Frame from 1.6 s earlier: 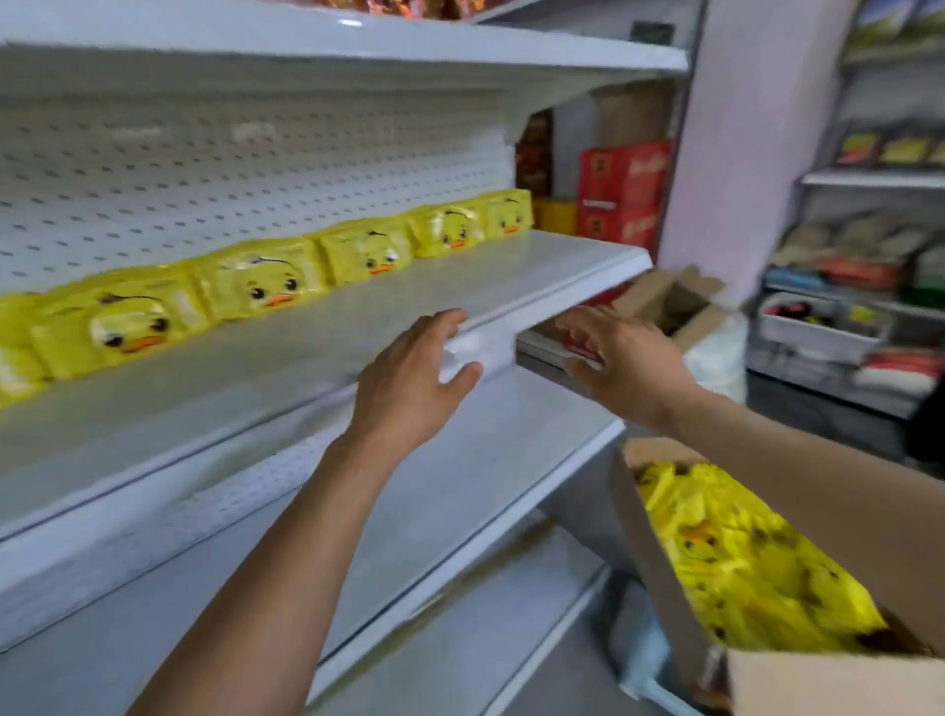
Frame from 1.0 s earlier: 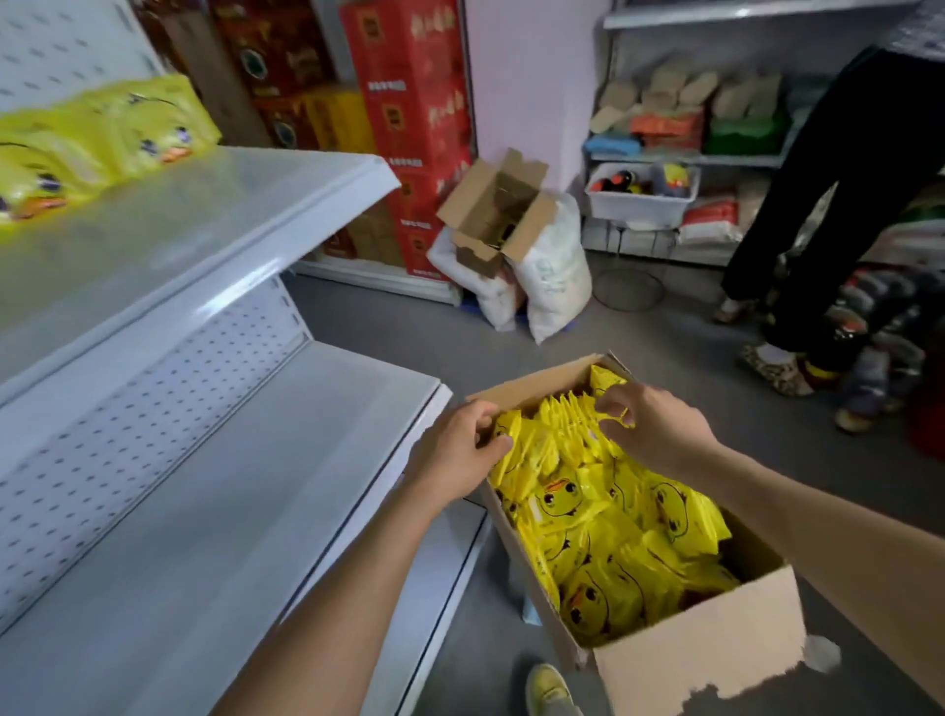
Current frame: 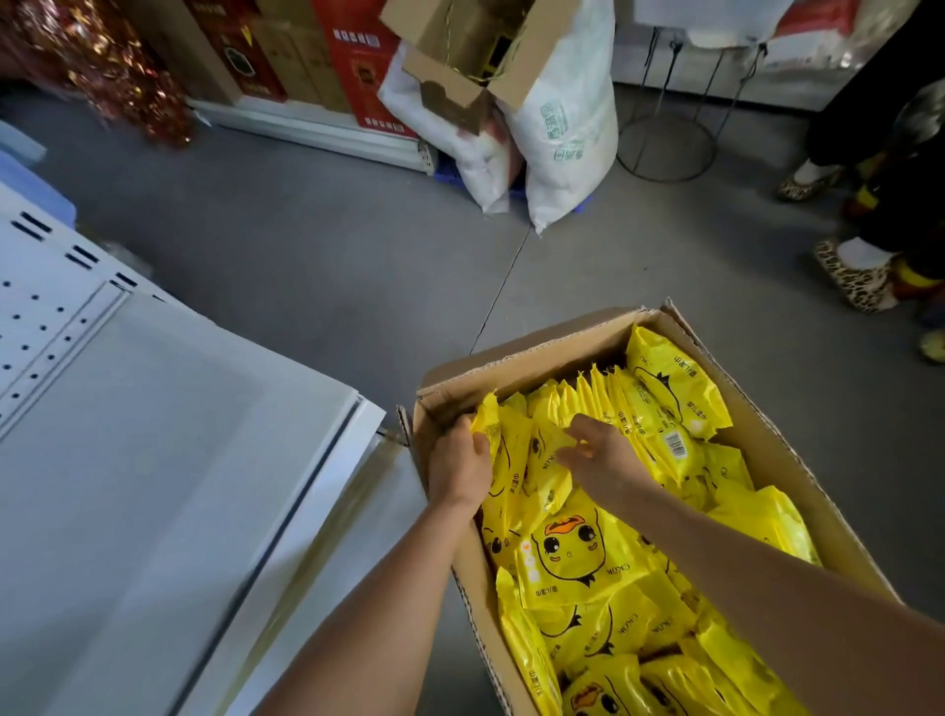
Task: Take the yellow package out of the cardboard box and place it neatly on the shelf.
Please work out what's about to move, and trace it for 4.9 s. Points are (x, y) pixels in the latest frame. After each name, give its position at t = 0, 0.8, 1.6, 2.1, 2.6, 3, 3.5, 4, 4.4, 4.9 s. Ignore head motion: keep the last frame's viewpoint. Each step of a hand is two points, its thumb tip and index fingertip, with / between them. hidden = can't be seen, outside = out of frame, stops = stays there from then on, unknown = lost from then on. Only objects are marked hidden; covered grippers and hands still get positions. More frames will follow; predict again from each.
yellow duck-print package: (546, 461) outside hidden hidden hidden hidden hidden hidden hidden hidden
yellow duck-print package: (499, 455) outside hidden hidden hidden hidden hidden hidden hidden hidden
left hand: (477, 429)/(478, 431) outside/(554, 662) unknown
right hand: (559, 449)/(565, 451) (567, 656)/(633, 680) unknown

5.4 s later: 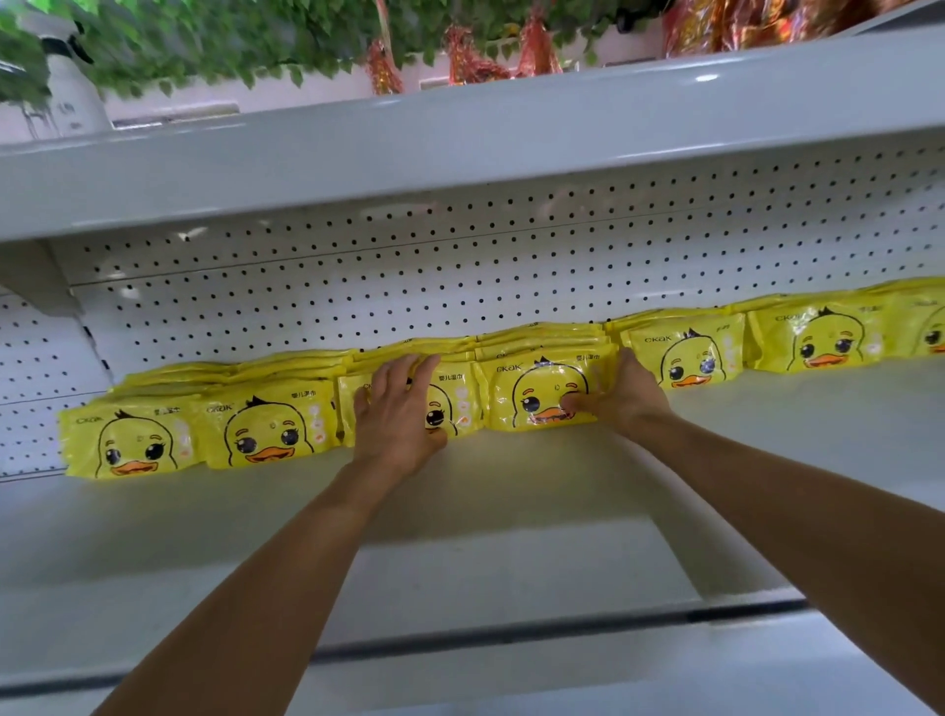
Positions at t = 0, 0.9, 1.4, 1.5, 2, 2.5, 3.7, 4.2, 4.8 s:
left hand: (439, 431)/(428, 352) outside outside outside outside outside unknown
right hand: (561, 403)/(609, 364) outside unknown

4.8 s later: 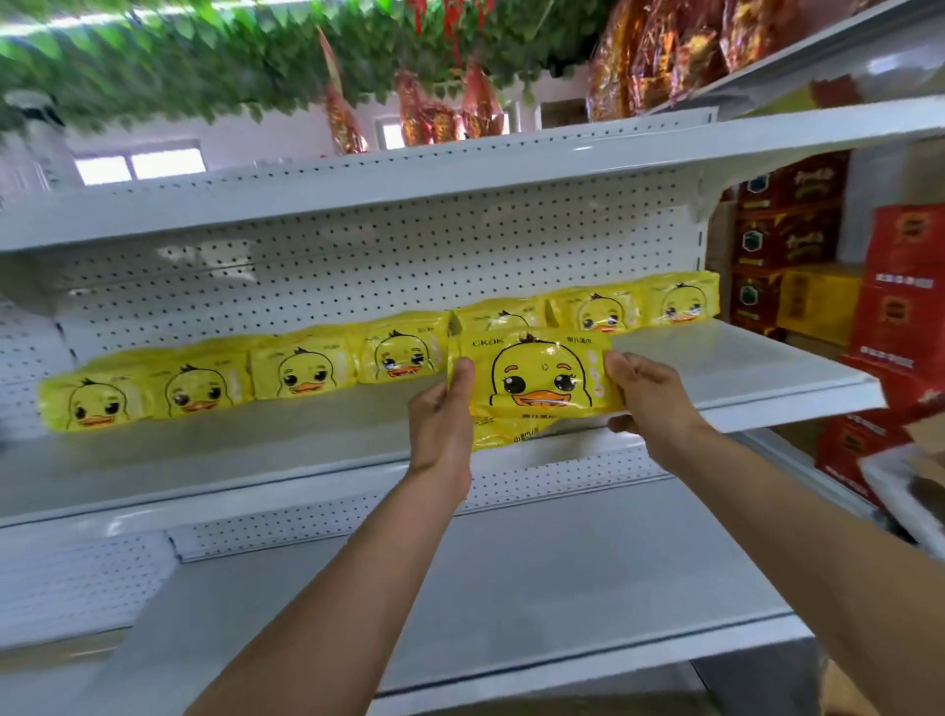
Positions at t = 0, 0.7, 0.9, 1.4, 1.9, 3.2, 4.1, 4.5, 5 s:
yellow duck-print package: (534, 375) (518, 345) (508, 334) stops
yellow duck-print package: (505, 430) (425, 338) (428, 337) (476, 322) (508, 289) (610, 321) stops
left hand: (473, 357)/(466, 388) (418, 332)/(380, 302) (437, 327)/(380, 312) (449, 316)/(443, 304) (469, 298)/(462, 298) (542, 341)/(533, 290) (529, 333)/(515, 291) (569, 367)/(569, 337) (776, 549)/(778, 513)
right hand: (607, 353)/(601, 378) (537, 353)/(558, 343) (524, 339)/(551, 332) (501, 334)/(494, 294) (548, 270)/(537, 293) (626, 331)/(650, 318) (634, 322)/(659, 303) (688, 380)/(696, 359) (941, 591)/(936, 552)

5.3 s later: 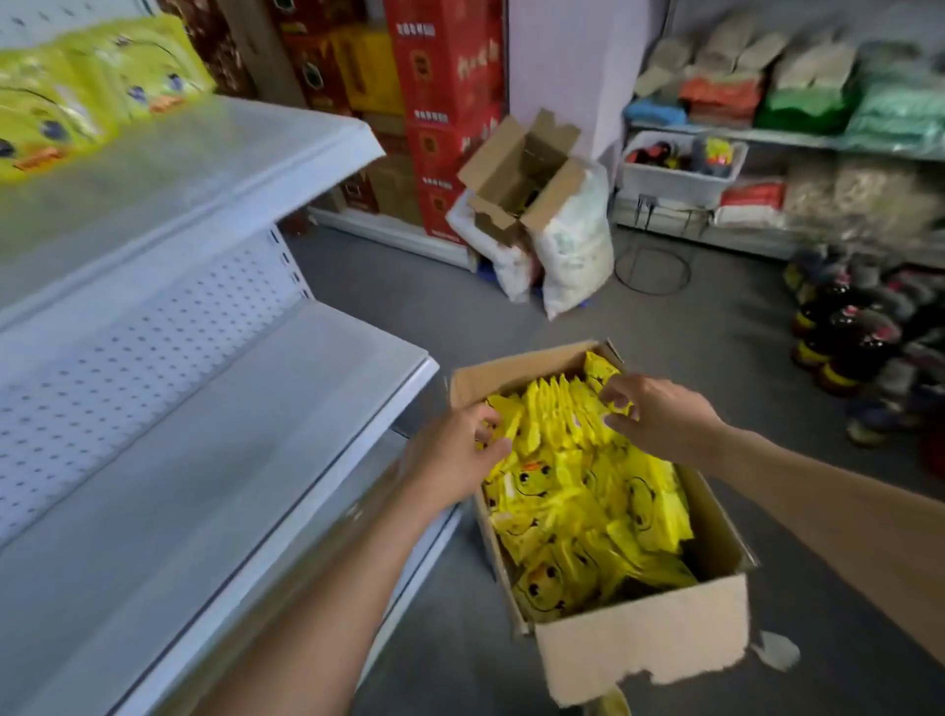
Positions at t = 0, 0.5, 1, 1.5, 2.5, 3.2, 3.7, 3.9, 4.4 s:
yellow duck-print package: hidden (656, 508) (637, 514) (596, 425) (491, 282) (197, 70) (181, 78) (171, 82) (166, 87)
yellow duck-print package: (537, 475) (537, 475) (547, 479) (553, 510) (519, 357) (215, 186) (2, 139) (38, 141) (55, 130)
left hand: (510, 438)/(502, 418) (566, 491)/(549, 482) (552, 496)/(544, 467) (531, 470)/(535, 485) (457, 278)/(479, 280) (86, 27)/(107, 65) outside outside outside
right hand: (605, 414)/(598, 397) (666, 497)/(633, 495) (626, 501)/(619, 499) (596, 402)/(617, 416) (498, 251)/(510, 231) (229, 44)/(218, 44) (195, 72)/(188, 49) (182, 73)/(184, 57) (166, 73)/(207, 46)

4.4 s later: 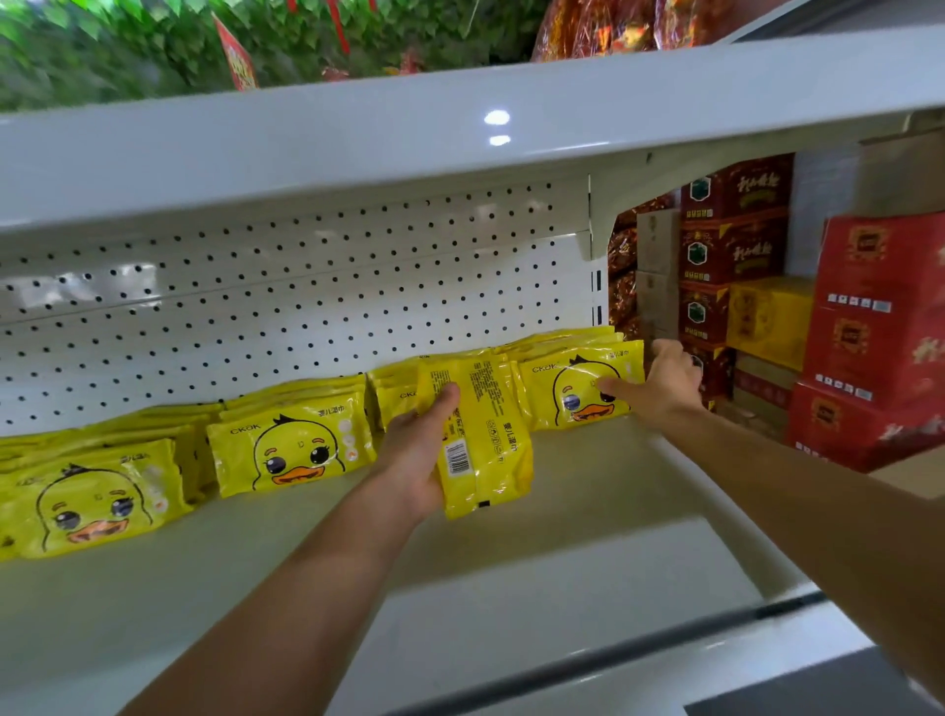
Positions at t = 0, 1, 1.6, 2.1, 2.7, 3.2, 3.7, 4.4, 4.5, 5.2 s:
yellow duck-print package: (582, 385) (593, 355) (593, 355) hidden hidden hidden hidden hidden hidden hidden
yellow duck-print package: (478, 434) (550, 415) (598, 408) (586, 395) stops
left hand: (459, 389)/(462, 397) (444, 374)/(462, 427) (533, 414)/(522, 399) (521, 391)/(506, 379) (584, 522)/(583, 511) outside outside outside outside outside
right hand: (589, 386)/(637, 360) (639, 363)/(573, 398) (615, 425)/(623, 393) (597, 406)/(639, 380) (757, 523)/(753, 485) outside outside outside outside outside

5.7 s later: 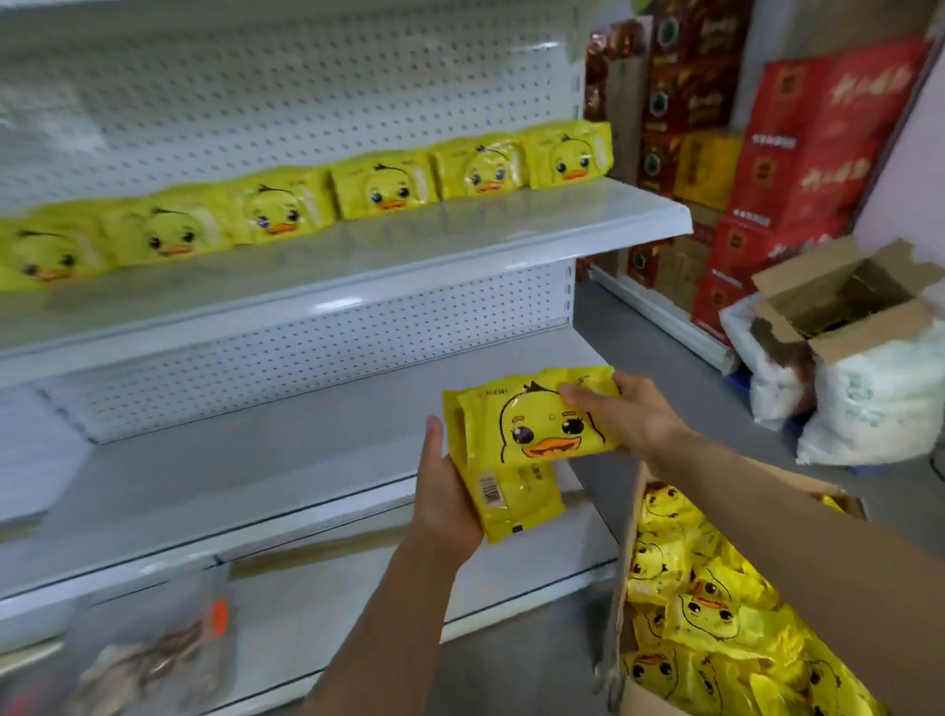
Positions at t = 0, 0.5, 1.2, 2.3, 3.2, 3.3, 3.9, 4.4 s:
yellow duck-print package: (540, 419) (243, 398) outside outside outside stops
yellow duck-print package: (509, 490) (235, 480) outside outside outside outside (21, 288) (54, 264)
left hand: (443, 413)/(510, 419) (162, 396)/(212, 409) outside outside outside outside outside outside
right hand: (559, 386)/(572, 394) (322, 314)/(320, 372) outside outside outside outside (21, 294)/(50, 262) (52, 271)/(95, 236)

